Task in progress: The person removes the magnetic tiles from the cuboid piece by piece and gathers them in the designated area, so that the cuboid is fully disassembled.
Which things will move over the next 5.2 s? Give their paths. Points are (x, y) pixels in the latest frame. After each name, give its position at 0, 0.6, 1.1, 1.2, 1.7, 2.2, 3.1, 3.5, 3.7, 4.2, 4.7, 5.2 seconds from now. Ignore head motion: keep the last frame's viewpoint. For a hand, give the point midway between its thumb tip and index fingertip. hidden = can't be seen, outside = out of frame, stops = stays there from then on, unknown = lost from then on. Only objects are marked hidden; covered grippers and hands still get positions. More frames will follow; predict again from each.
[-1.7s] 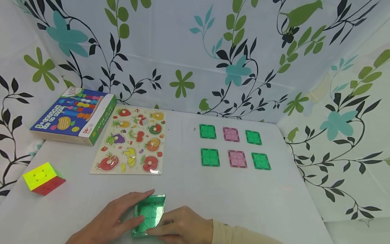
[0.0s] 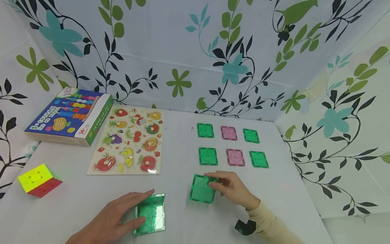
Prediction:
green square magnetic tile: (203, 188) (210, 189) stops
green square magnetic tile: (151, 200) (151, 200) (151, 200) (151, 200) (151, 200) (151, 200) (150, 200) (154, 195) (154, 194) (159, 186) (189, 174) (232, 175)
left hand: (149, 204) (149, 204) (149, 204) (149, 204) (148, 205) (149, 205) (145, 199) (144, 198) (144, 198) (144, 200) stops
right hand: (204, 180) (208, 180) (205, 189) (205, 189) (206, 189) (195, 182) (146, 198) (150, 189) (151, 188) (156, 179) (187, 167) (229, 166)

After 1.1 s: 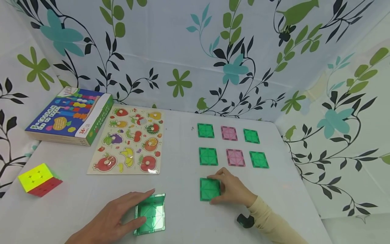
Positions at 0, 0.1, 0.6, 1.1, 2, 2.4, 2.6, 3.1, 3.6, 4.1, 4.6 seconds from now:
green square magnetic tile: (151, 200) (151, 200) (151, 200) (151, 200) (150, 200) (154, 195) (155, 194) (160, 186) (189, 175) (233, 175) (243, 188)
left hand: (149, 204) (149, 204) (149, 205) (149, 205) (145, 199) (144, 198) (144, 198) (145, 199) (145, 201) (146, 201) (146, 205)
right hand: (206, 189) (206, 189) (206, 189) (195, 182) (146, 198) (151, 189) (151, 188) (156, 179) (187, 167) (230, 166) (237, 177)

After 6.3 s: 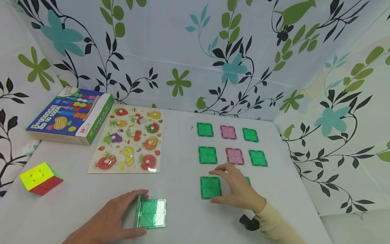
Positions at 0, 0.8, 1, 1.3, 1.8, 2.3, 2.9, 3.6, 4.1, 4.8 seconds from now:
green square magnetic tile: (152, 213) (152, 214) (152, 214) (154, 215) (164, 207) (206, 183) (263, 175) (269, 183) stops
right hand: (207, 187) (149, 217) (149, 217) (151, 216) (161, 207) (203, 183) (258, 176) (264, 186) (263, 184) (249, 177)

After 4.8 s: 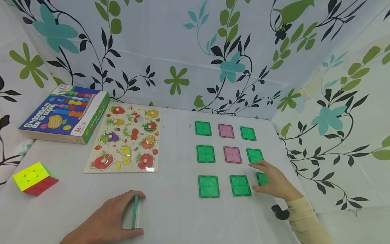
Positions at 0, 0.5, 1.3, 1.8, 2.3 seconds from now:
green square magnetic tile: (135, 211) (136, 211) (141, 211) (142, 207) (171, 159)
left hand: (143, 213) (144, 212) (146, 209) (146, 204) (137, 194)
right hand: (247, 176) (183, 192) (141, 204) (142, 201) (170, 160)

